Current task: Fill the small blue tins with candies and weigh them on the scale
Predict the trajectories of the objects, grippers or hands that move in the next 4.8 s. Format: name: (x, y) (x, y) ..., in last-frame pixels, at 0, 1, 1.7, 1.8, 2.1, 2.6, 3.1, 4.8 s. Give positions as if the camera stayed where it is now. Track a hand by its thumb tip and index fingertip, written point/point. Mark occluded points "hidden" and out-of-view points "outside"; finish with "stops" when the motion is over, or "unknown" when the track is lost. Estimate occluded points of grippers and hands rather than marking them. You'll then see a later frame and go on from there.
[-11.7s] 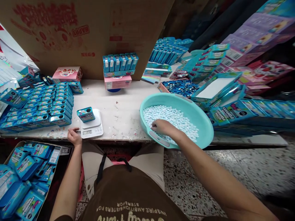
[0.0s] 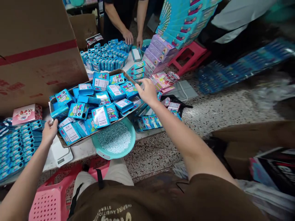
small blue candy tin: (100, 117) (101, 121) (111, 168) (109, 164) (107, 159) (110, 152) (112, 146) (122, 146)
right hand: (136, 84)/(137, 83) (121, 140)/(122, 135) (115, 144)/(117, 139) (113, 147)/(115, 142) (115, 141)/(115, 139) unknown

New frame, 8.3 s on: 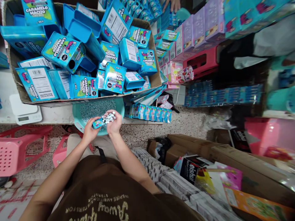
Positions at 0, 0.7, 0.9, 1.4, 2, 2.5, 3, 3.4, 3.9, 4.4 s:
small blue candy tin: (99, 123) (101, 122) (101, 123) (99, 122) (95, 116) (89, 117) (91, 121) (100, 125) stops
left hand: (100, 126)/(101, 119) (102, 125)/(102, 117) (102, 125)/(102, 117) (103, 124)/(101, 117) (100, 121)/(92, 110) (92, 120)/(87, 112) (93, 125)/(91, 117) (96, 130)/(101, 120) (100, 128)/(102, 120) (101, 128)/(98, 120)
right hand: (115, 113)/(109, 113) (117, 108)/(111, 117) (117, 108)/(110, 116) (115, 110)/(108, 116) (106, 111)/(103, 112) (90, 123)/(92, 120) (114, 105)/(110, 109) (118, 105)/(112, 111) (118, 107)/(112, 115) (122, 107)/(118, 113)

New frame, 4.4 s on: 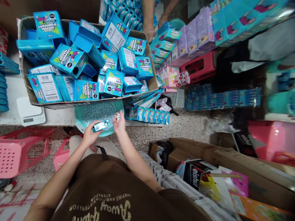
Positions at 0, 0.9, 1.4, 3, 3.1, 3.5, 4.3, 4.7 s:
small blue candy tin: (101, 126) (33, 138) (29, 89) hidden hidden hidden hidden hidden
small blue candy tin: (69, 60) (69, 60) (69, 60) (59, 130) (78, 131) (99, 122) (103, 122) (102, 121)
handful of white candies: hidden hidden hidden hidden hidden (113, 118) (107, 118) (106, 117)
left hand: (102, 129)/(99, 121) (42, 138)/(28, 138) (33, 93)/(26, 88) (73, 126)/(59, 111) (83, 134)/(76, 123) (98, 126)/(98, 119) (102, 126)/(103, 119) (101, 124)/(103, 117)
right hand: (122, 108)/(118, 114) (105, 118)/(105, 120) (101, 120)/(103, 121) (92, 114)/(93, 117) unknown

